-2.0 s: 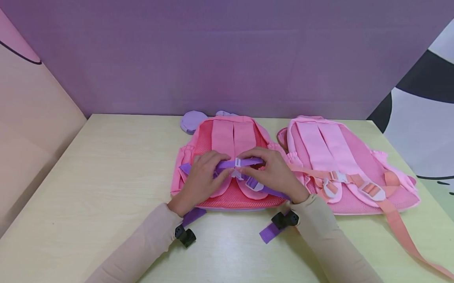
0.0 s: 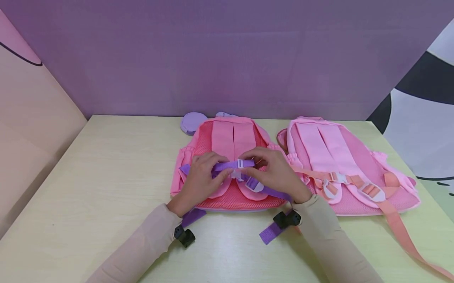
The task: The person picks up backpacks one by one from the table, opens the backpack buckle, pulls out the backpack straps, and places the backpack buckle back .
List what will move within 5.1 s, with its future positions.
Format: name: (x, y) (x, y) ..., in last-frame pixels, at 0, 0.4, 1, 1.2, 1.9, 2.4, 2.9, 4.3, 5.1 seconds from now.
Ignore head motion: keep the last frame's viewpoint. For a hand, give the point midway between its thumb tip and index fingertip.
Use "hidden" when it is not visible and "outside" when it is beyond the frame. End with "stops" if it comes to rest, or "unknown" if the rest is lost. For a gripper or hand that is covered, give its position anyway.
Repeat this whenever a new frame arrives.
right hand: (248, 165) (249, 164) (251, 162) (252, 162) (252, 162) (254, 166) (256, 162) (276, 164) (283, 167)

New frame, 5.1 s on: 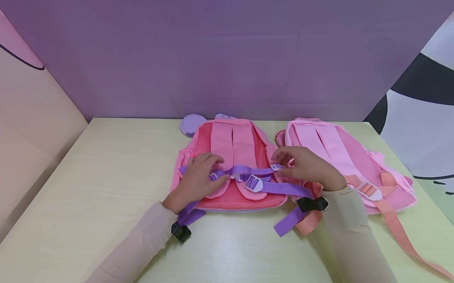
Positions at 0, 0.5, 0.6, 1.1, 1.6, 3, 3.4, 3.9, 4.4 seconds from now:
dark pink backpack with purple straps: (231, 164) (231, 164) (231, 164) (232, 164) (229, 165) (211, 165) (205, 166) stops
left hand: (234, 170) (230, 169) (229, 169) (221, 165) (216, 167) (193, 168) (186, 169) (191, 169) (223, 167)
right hand: (281, 168) (287, 167) (288, 166) (290, 168) (284, 170) (267, 173) (260, 172) (271, 172) (311, 165)

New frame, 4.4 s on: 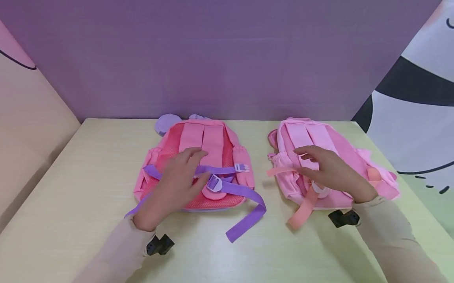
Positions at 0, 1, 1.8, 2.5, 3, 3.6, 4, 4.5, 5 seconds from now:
light pink backpack with peach straps: (325, 164) (325, 164) (321, 163) (313, 165) (302, 165) (294, 164) stops
left hand: (218, 164) (286, 167) (313, 181) (301, 185) (285, 184) (278, 182) stops
right hand: (302, 162) (351, 156) (362, 161) (354, 163) (340, 163) (331, 160) (331, 160) (332, 161) (330, 165)

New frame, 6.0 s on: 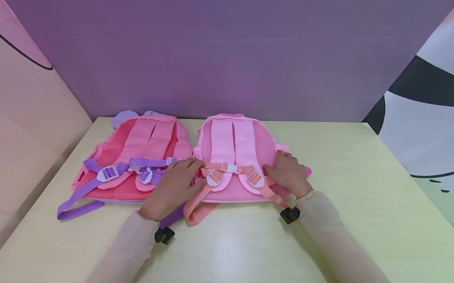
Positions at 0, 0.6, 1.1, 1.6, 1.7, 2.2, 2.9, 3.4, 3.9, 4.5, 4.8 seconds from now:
left hand: (215, 172) (217, 163) (234, 165) (236, 170) stops
right hand: (279, 163) (273, 160) (250, 158) (241, 168) stops

